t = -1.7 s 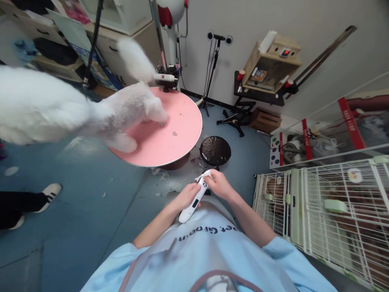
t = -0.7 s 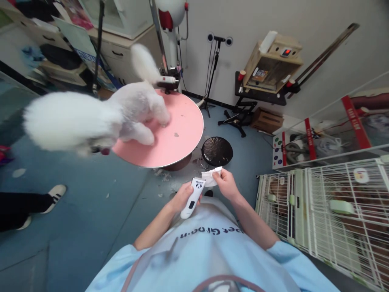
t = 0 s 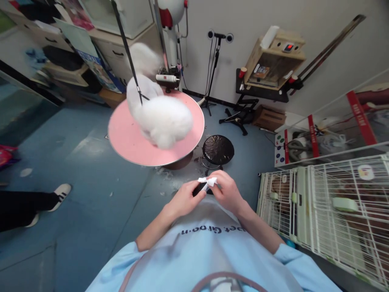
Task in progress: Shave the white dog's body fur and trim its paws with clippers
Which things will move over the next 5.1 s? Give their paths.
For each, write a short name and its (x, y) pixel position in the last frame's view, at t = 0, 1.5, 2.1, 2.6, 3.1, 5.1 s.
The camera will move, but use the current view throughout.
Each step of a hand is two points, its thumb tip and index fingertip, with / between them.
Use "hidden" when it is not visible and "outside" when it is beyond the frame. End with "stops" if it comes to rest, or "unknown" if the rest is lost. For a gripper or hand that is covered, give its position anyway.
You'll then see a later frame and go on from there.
black and white hair clipper: (198, 190) (193, 189) (196, 179) (198, 179) (193, 181) (226, 230)
white clipper blade head: hidden hidden hidden hidden (204, 182) (237, 234)
left hand: (205, 190)/(207, 185) (202, 187)/(200, 185) (204, 179)/(200, 174) (204, 182)/(202, 177) (202, 180)/(199, 176) (238, 230)/(231, 222)
right hand: (211, 182)/(207, 182) (212, 176)/(211, 185) (212, 175)/(206, 170) (212, 173)/(209, 172) (211, 178)/(208, 178) (317, 288)/(319, 283)

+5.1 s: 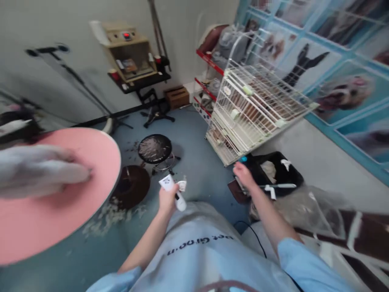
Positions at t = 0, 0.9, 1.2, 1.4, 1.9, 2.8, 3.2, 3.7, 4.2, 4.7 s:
black and white hair clipper: (173, 192) (117, 222) (99, 263) (117, 217) (115, 224) (93, 261) (135, 244) (148, 264) (149, 262) (141, 261)
white clipper blade head: (182, 186) (132, 194) (153, 199) (151, 200) (118, 217) (143, 205) (126, 235) (146, 264) (146, 261) (135, 264)
left hand: (178, 184)/(174, 183) (117, 213)/(117, 215) (96, 222)/(104, 223) (123, 219)/(117, 214) (123, 222)/(128, 210) (100, 258)/(96, 253) (142, 239)/(139, 232) (156, 256)/(154, 245) (158, 254)/(155, 243) (146, 254)/(147, 241)
right hand: (232, 165)/(235, 162) (136, 200)/(136, 201) (149, 199)/(154, 198) (147, 202)/(153, 200) (124, 216)/(118, 221) (145, 204)/(145, 205) (131, 231)/(129, 235) (152, 259)/(148, 267) (152, 258)/(145, 266) (141, 260)/(141, 266)

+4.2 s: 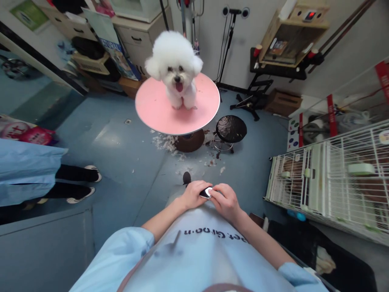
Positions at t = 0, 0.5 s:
left hand: (212, 196)/(212, 188) (205, 187)/(209, 181)

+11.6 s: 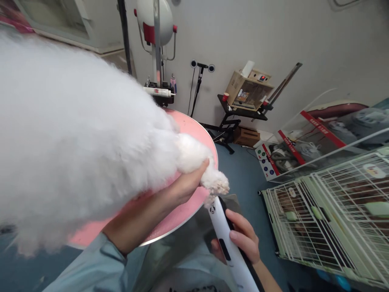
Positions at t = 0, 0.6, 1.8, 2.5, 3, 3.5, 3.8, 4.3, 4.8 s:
black and white hair clipper: hidden (237, 248) (232, 228) outside outside outside outside outside outside
white clipper blade head: hidden (218, 197) (238, 195) (314, 279) outside outside outside outside outside
fluffy white dog: (91, 138) (88, 134) (99, 125) hidden hidden hidden hidden hidden hidden
left hand: (211, 156)/(214, 163) (210, 157)/(213, 163) (202, 150)/(205, 152) outside outside outside outside outside outside

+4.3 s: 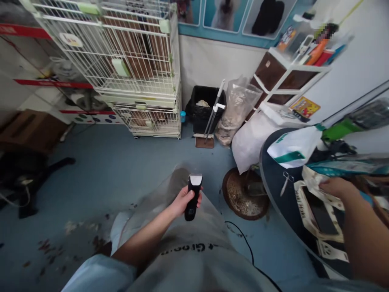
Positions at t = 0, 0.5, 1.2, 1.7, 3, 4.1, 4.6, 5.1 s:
black and white hair clipper: (193, 198) (193, 199) (214, 184) (202, 185) (275, 184) (304, 186) (298, 177) (317, 182)
white clipper blade head: (196, 180) (197, 181) (215, 168) (200, 167) (272, 165) (327, 166) (298, 153) (331, 161)
cream wet wipes pack: (319, 182) (287, 185) (232, 189) (221, 192) (305, 179) (322, 204) (312, 198) (305, 198)
white wet wipe sheet: hidden hidden hidden hidden outside (345, 214) outside outside
left hand: (193, 191)/(202, 191) (195, 192)/(203, 192) (228, 188)/(225, 181) (210, 185)/(210, 181) (286, 179)/(281, 179) (315, 190)/(335, 194) (310, 175)/(320, 174) (330, 185)/(334, 178)

